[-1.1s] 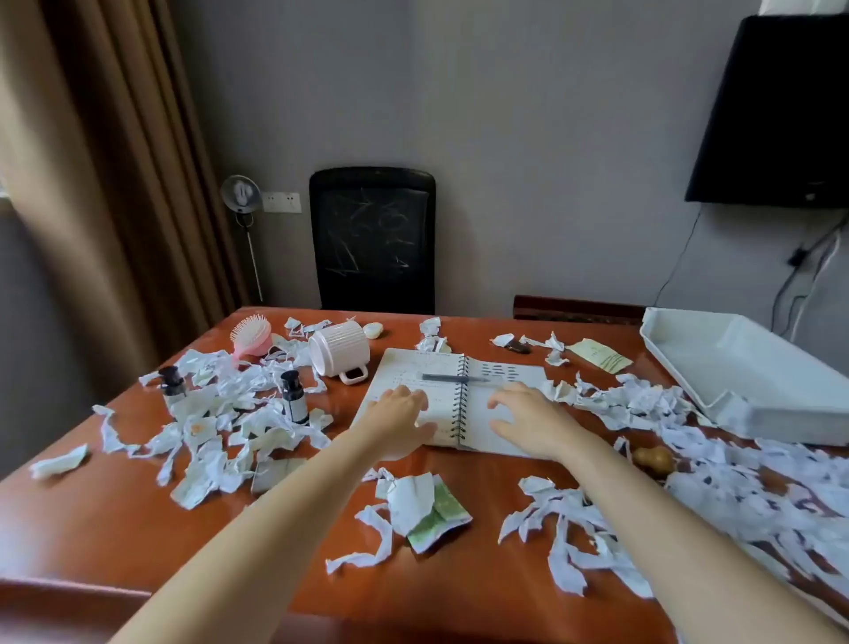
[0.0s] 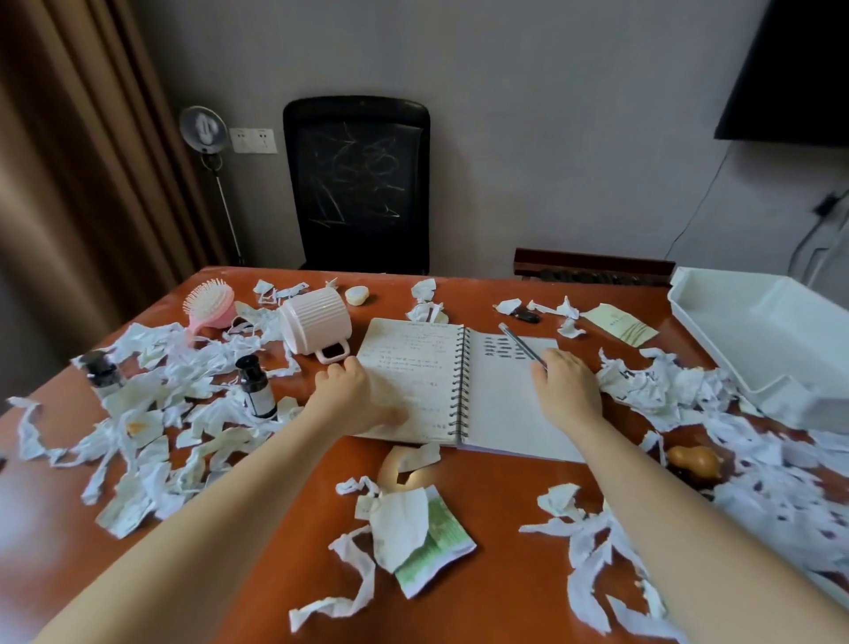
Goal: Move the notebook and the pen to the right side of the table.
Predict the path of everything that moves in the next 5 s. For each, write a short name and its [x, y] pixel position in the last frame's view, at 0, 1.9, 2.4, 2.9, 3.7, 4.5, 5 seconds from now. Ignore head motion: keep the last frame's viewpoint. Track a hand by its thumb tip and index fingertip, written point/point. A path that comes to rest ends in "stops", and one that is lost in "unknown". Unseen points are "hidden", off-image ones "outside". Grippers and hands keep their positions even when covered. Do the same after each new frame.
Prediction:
spiral notebook: [462, 388] [476, 385] [480, 397] [475, 395] [481, 371] [696, 373] outside
left hand: [409, 411]/[351, 357] [512, 363]/[496, 379] [478, 386]/[494, 372] [483, 393]/[416, 353] [484, 347]/[440, 314] [729, 346]/[661, 305] outside

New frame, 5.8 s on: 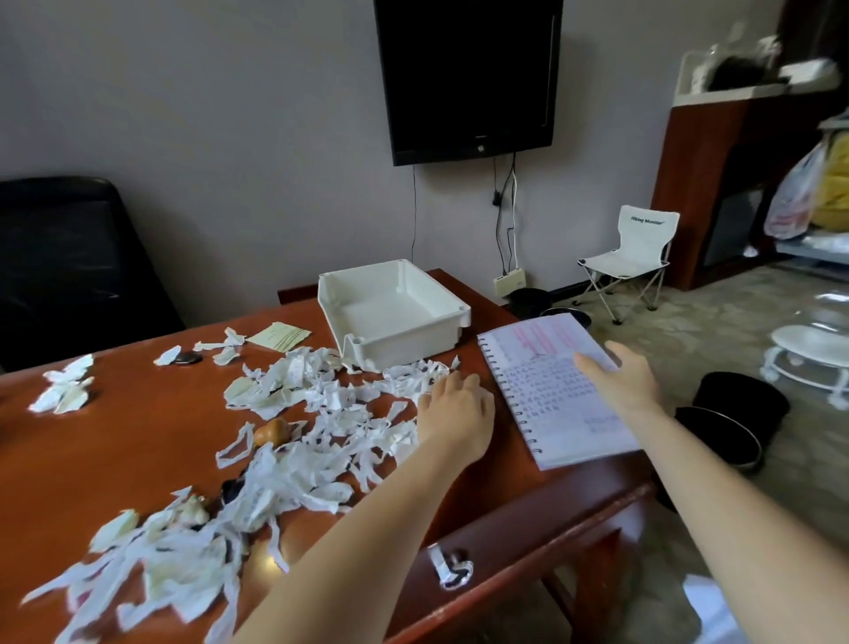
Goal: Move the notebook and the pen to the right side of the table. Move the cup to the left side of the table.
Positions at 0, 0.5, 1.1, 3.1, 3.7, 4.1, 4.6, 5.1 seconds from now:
spiral notebook: [557, 388] [523, 395] [490, 402] hidden hidden hidden hidden hidden
left hand: [486, 390]/[476, 375] [459, 387]/[446, 379] [468, 396]/[437, 377] outside outside outside outside outside
right hand: [576, 356]/[604, 345] [532, 359]/[548, 374] [511, 362]/[531, 365] outside outside outside outside outside

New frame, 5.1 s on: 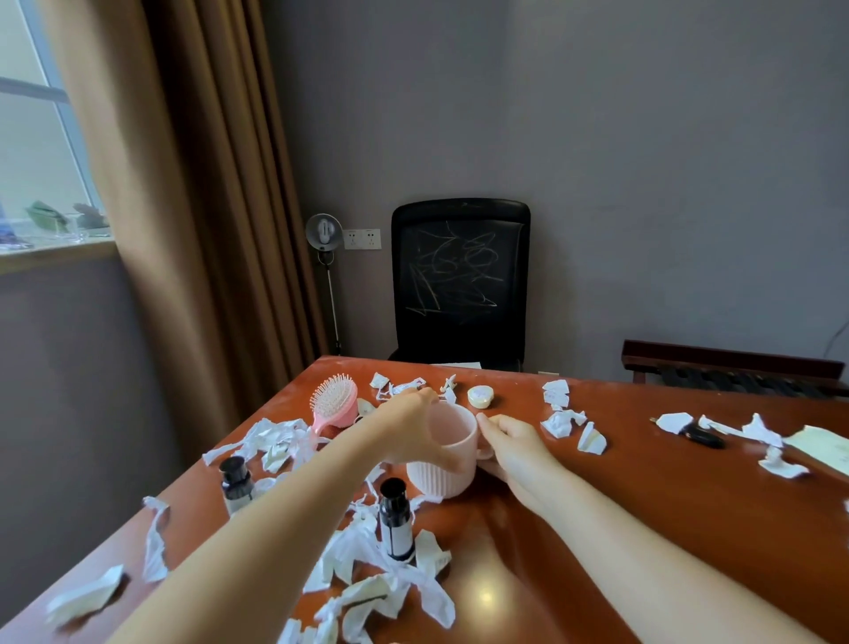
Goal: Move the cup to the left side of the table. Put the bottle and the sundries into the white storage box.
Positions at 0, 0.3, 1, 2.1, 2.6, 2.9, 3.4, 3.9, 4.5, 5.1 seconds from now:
pink ribbed cup: [443, 451] [417, 404] [191, 384] [240, 423] [250, 435] [241, 433] [237, 439] stops
small dark bottle with white label: [237, 486] [237, 486] [237, 486] [237, 486] [237, 486] [237, 486] [237, 486] [235, 490] [233, 489] [410, 523]
small dark bottle with white label: [395, 520] [395, 520] [395, 520] [395, 520] [395, 520] [395, 520] [395, 520] [395, 519] [394, 518] [575, 546]
left hand: [460, 460]/[443, 395] [443, 414]/[406, 351] [217, 384]/[169, 344] [265, 404]/[205, 391] [271, 398]/[213, 406] [244, 433]/[208, 411] [220, 532]/[204, 507] [246, 483]/[233, 453] [232, 467]/[234, 451] [433, 456]/[436, 415]
right hand: [477, 415]/[465, 436] [445, 361]/[435, 375] [222, 342]/[213, 344] [251, 370]/[258, 386] [261, 375]/[269, 402] [278, 414]/[286, 431] [366, 522]/[365, 464] [379, 502]/[373, 461] [379, 500]/[373, 464] [569, 495]/[557, 481]

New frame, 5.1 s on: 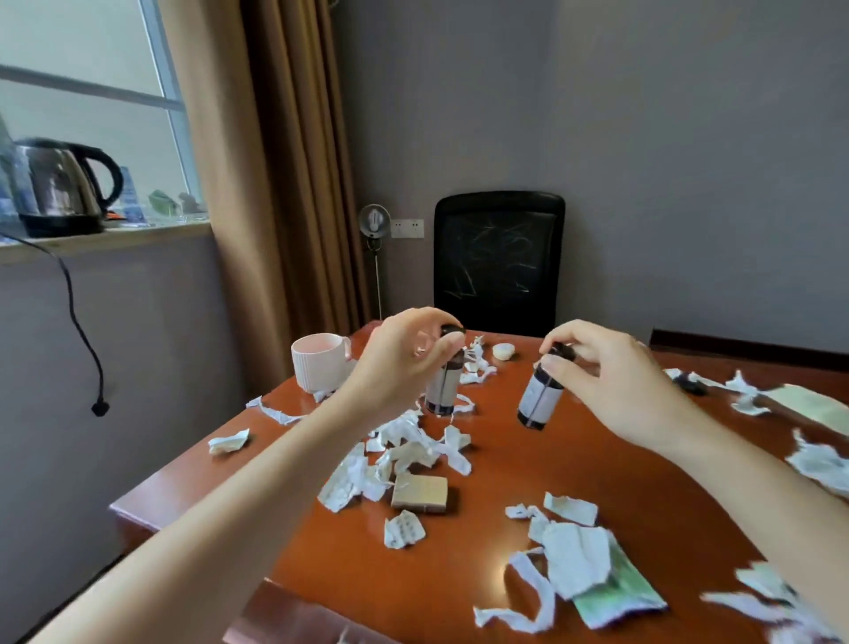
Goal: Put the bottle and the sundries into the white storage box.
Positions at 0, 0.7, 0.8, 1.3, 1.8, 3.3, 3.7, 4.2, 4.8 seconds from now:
small dark bottle with white label: [444, 372] outside outside outside outside outside stops
small dark bottle with white label: [544, 388] outside outside outside outside outside stops
left hand: [460, 326]/[463, 311] outside outside outside outside outside outside outside outside
right hand: [540, 355]/[534, 348] outside outside outside outside outside outside outside outside

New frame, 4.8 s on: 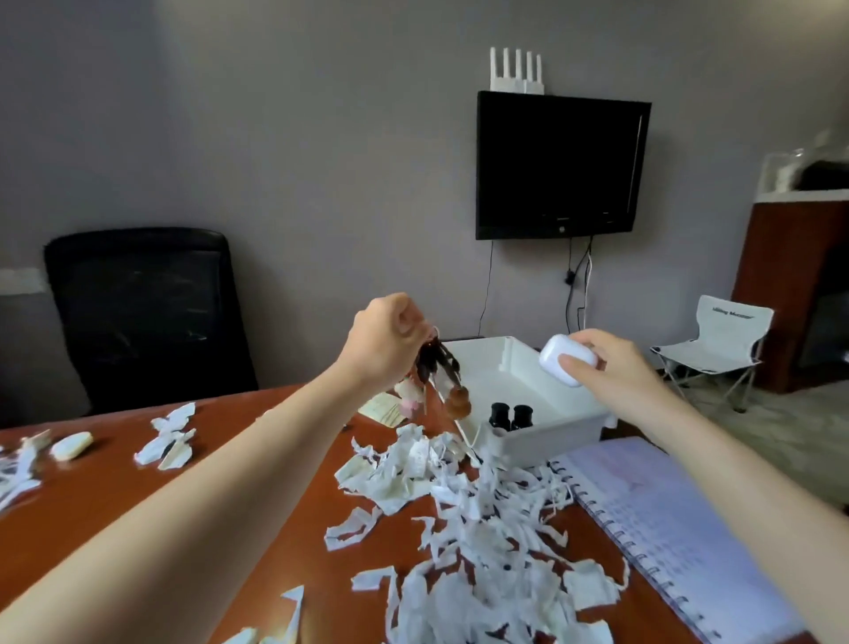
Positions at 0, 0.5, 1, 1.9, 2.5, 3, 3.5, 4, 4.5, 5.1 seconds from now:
bunch of keys with gourd charm: [435, 376] [482, 365] [486, 404] stops
white earbud case: [566, 360] [555, 364] [543, 408] hidden hidden hidden hidden hidden hidden hidden
green sachet: outside outside outside outside outside outside outside outside [121, 578] [260, 463]
left hand: [426, 317]/[419, 325] [461, 320]/[463, 330] [470, 366]/[479, 376] [460, 377]/[470, 391] [362, 458]/[374, 456] outside/[116, 629] outside [34, 625]/outside [152, 525]/[153, 485] [260, 448]/[274, 442]
right hand: [562, 357]/[557, 348] [551, 362]/[546, 357] [540, 400]/[538, 405] [535, 398]/[528, 405] [441, 469]/[426, 466] [328, 598]/[317, 591] [257, 620]/[249, 620] [169, 609]/[171, 599] [187, 536]/[180, 559] [298, 431]/[285, 447]

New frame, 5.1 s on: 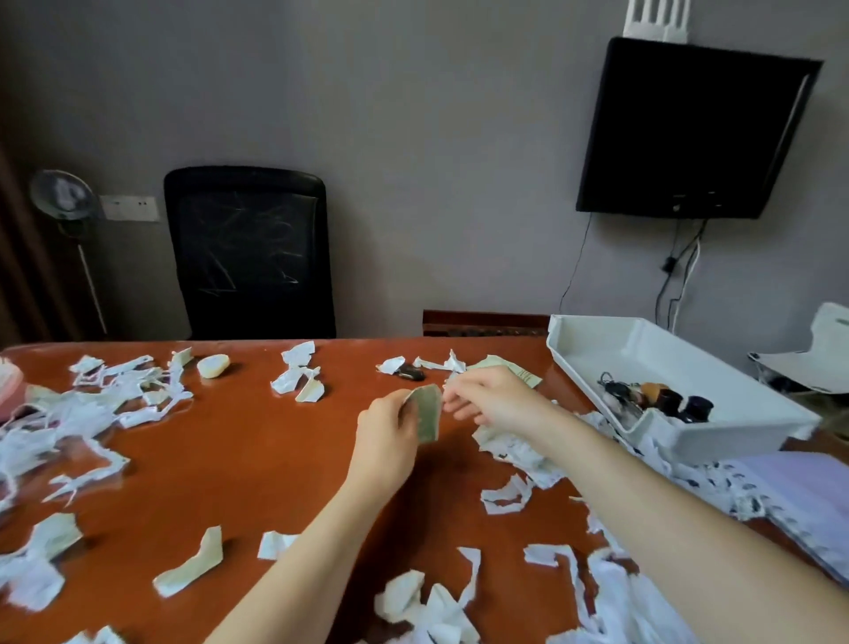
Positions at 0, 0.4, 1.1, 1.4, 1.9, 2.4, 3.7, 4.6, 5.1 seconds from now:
green sachet: [423, 413] [405, 411] [415, 394] [501, 349] [574, 349] [579, 364] stops
pale yellow sachet: [508, 369] [491, 369] [519, 346] [593, 311] [630, 327] [615, 372] [606, 367] stops
small flat gray box: outside outside outside outside outside outside outside outside [66, 528]
left hand: [411, 397]/[419, 392] [384, 388]/[399, 391] [395, 368]/[410, 374] [482, 315]/[496, 322] [557, 325]/[561, 324] [553, 346]/[565, 337] [405, 441]/[407, 446] outside [97, 519]/[94, 476]
right hand: [450, 386]/[436, 400] [493, 363]/[500, 350] [519, 321]/[514, 328] [603, 284]/[595, 291] [650, 316]/[644, 312] [632, 358]/[626, 359] [497, 399]/[482, 405] [369, 468]/[368, 445] [382, 429]/[391, 404]

